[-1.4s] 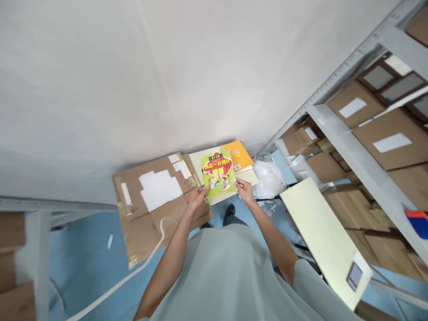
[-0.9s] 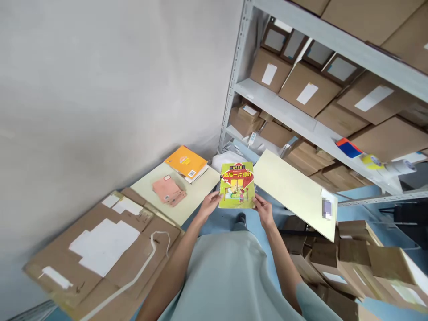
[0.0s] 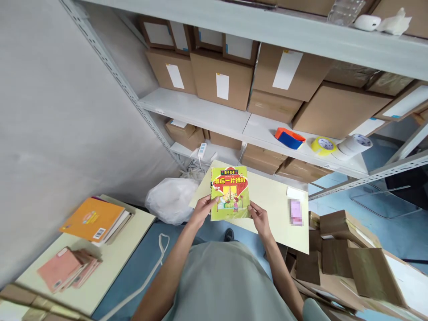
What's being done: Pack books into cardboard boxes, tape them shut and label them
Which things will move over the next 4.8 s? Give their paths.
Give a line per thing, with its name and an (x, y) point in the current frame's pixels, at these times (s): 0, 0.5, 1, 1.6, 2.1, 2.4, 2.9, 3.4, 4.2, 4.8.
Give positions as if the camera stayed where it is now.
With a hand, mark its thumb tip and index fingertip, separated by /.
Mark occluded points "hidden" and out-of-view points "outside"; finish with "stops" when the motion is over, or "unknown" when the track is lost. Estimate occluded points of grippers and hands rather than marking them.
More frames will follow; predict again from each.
green picture book: (229, 193) (236, 184) (250, 187) (243, 188) (239, 180) (242, 189) (239, 186) (240, 189) (238, 194) (236, 182)
left hand: (221, 199)/(222, 196) (234, 189)/(231, 187) (252, 208)/(252, 198) (231, 190)/(233, 188) (238, 193)/(239, 194) (243, 201)/(242, 192) (227, 183)/(226, 182) (220, 182)/(224, 183) (221, 191)/(221, 187) (223, 182)/(219, 185)
right hand: (248, 206)/(243, 200) (253, 194)/(251, 191) (250, 190)/(249, 193) (258, 188)/(251, 189) (241, 190)/(241, 185) (247, 189)/(243, 193) (254, 186)/(249, 184) (255, 189)/(253, 185) (256, 195)/(252, 189) (255, 185)/(253, 193)

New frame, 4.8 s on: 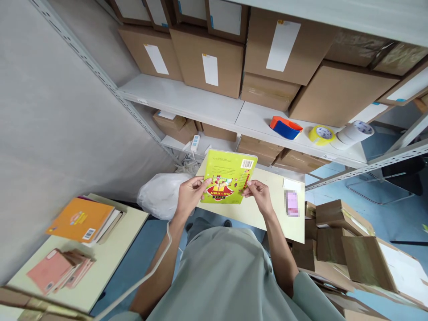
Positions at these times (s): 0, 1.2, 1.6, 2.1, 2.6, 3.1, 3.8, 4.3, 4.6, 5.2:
green picture book: (228, 177) (241, 193) (226, 199) (215, 174) stops
long white foam wrapping sheet: hidden hidden hidden hidden hidden hidden (173, 186) (179, 196) (172, 201) (173, 195)
left hand: (212, 179)/(209, 182) (240, 191)/(236, 191) (217, 196)/(217, 194) (194, 180)/(196, 173) (172, 205)/(172, 198) (174, 201)/(174, 201) (165, 186)/(165, 189) (167, 195)/(170, 192) (167, 200)/(167, 191) (173, 195)/(174, 197)
right hand: (247, 181)/(246, 188) (250, 195)/(253, 196) (236, 198)/(238, 200) (222, 179)/(225, 180) (186, 191)/(191, 193) (174, 202)/(177, 205) (168, 193)/(182, 182) (181, 191)/(184, 187) (173, 200)/(174, 191) (172, 201)/(174, 192)

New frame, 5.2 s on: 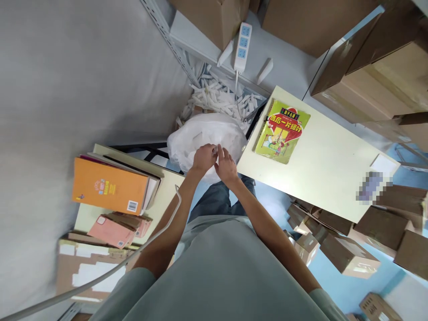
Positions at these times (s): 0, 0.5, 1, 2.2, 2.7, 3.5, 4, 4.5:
long white foam wrapping sheet: (215, 152) (219, 154) (219, 155) (242, 129) (240, 124) (233, 171) (226, 173) (216, 163)
left hand: (216, 153)/(216, 153) (209, 157)/(214, 148) (199, 155)/(203, 146) (211, 132)/(209, 141) (222, 138)/(223, 136) (230, 166)/(232, 165) (201, 154)/(196, 150) (200, 139)/(200, 137)
right hand: (218, 162)/(216, 147) (228, 156)/(226, 152) (242, 153)/(237, 151) (299, 136)/(288, 130) (257, 149)/(258, 158) (232, 168)/(236, 152) (230, 167)/(231, 167) (227, 157)/(228, 158)

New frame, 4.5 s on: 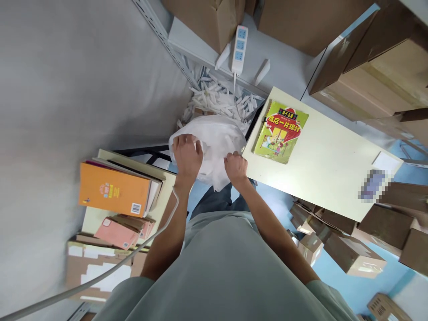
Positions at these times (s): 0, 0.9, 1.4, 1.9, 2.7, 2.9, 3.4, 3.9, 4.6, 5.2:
long white foam wrapping sheet: (215, 165) (221, 149) (231, 151) (248, 153) (311, 174) (315, 179) (314, 172) (300, 175) (310, 175) (301, 172)
left hand: (199, 141)/(199, 139) (221, 143)/(211, 119) (229, 137)/(223, 116) (254, 143)/(244, 127) (257, 138)/(256, 134) (270, 140)/(269, 137) (276, 138)/(267, 135) (261, 149)/(256, 146) (285, 156)/(275, 143) (301, 170)/(297, 153)
right hand: (226, 158)/(227, 160) (232, 138)/(233, 132) (252, 137)/(251, 133) (257, 146)/(262, 144) (384, 186)/(372, 187) (376, 191)/(365, 191) (365, 187)/(353, 188) (348, 191)/(342, 194) (348, 188)/(350, 184) (313, 185)/(325, 175)

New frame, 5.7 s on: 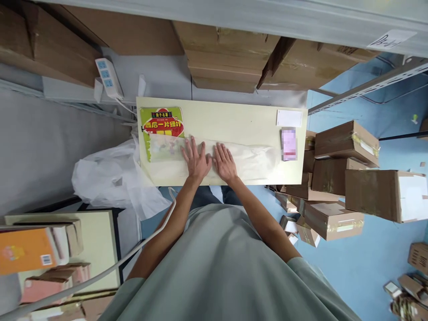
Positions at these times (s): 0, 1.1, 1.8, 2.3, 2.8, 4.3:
green picture book: (164, 134) (164, 134) (164, 134) (117, 113) (204, 135) (230, 157)
long white foam wrapping sheet: (214, 160) (212, 161) (210, 163) (213, 163) (215, 159) (206, 156)
left hand: (210, 156)/(204, 142) (194, 162)/(184, 146) (158, 146)/(145, 136) (112, 129)/(113, 130) (181, 142)/(183, 145) (216, 158)/(215, 159)
right hand: (214, 159)/(214, 147) (227, 163)/(237, 148) (178, 162)/(181, 150) (173, 161)/(176, 147) (234, 144)/(218, 144) (265, 164)/(264, 167)

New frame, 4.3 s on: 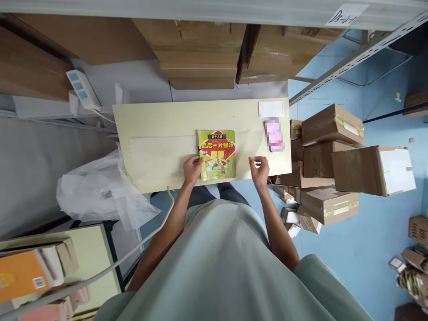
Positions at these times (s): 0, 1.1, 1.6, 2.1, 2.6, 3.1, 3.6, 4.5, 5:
green picture book: (217, 154) (216, 154) (217, 154) (208, 153) (188, 157) (181, 157) (185, 154) (228, 152) (193, 155)
long white foam wrapping sheet: (191, 156) (182, 157) (183, 157) (176, 155) (157, 157) (169, 154) (178, 153) (222, 152) (197, 151)
left hand: (203, 158)/(202, 159) (227, 164)/(229, 159) unknown
right hand: (251, 157)/(251, 161) (219, 145)/(216, 140) (219, 143)/(216, 140) (209, 147)/(214, 146) (192, 143)/(187, 133) (172, 139)/(166, 129) (203, 163)/(210, 150) (239, 150)/(241, 146) (189, 162)/(190, 155)

